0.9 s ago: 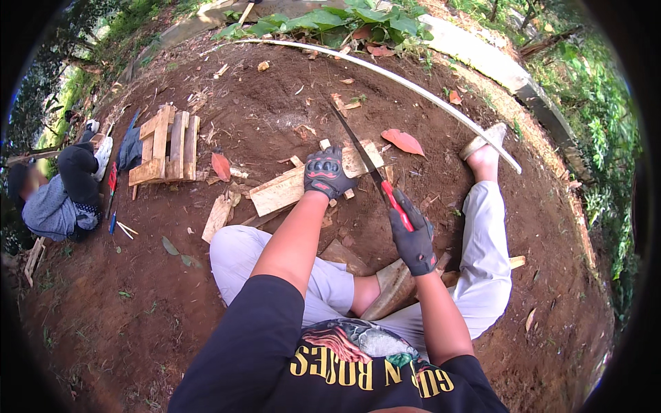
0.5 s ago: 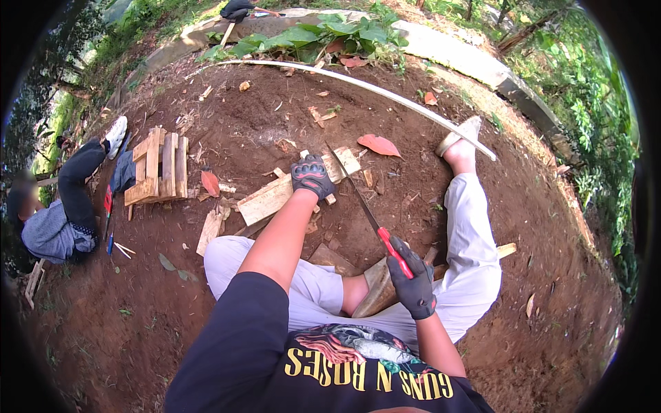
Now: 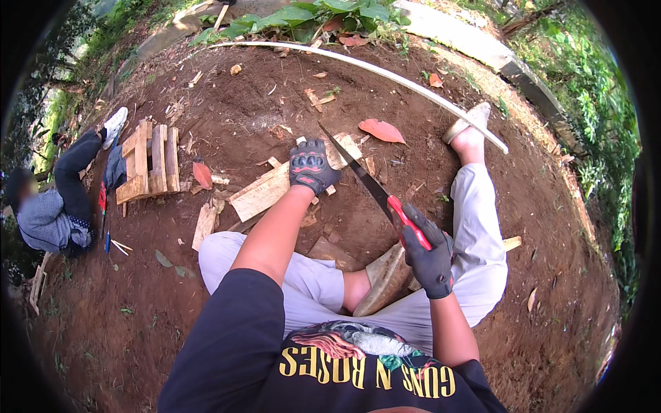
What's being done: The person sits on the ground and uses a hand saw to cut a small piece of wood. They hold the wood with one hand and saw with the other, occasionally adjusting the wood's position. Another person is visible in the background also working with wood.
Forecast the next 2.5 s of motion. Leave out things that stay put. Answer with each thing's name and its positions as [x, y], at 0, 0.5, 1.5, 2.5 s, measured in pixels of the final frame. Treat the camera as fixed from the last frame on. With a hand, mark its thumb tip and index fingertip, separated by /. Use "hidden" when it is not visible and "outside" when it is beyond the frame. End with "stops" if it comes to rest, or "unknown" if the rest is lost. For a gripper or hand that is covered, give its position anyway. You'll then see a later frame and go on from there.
hand saw with red handle: [374, 189] [328, 130] [331, 133] [342, 157]
right hand: [400, 231]/[402, 209] [343, 169]/[346, 151] [353, 175]/[356, 157] [365, 203]/[369, 182]

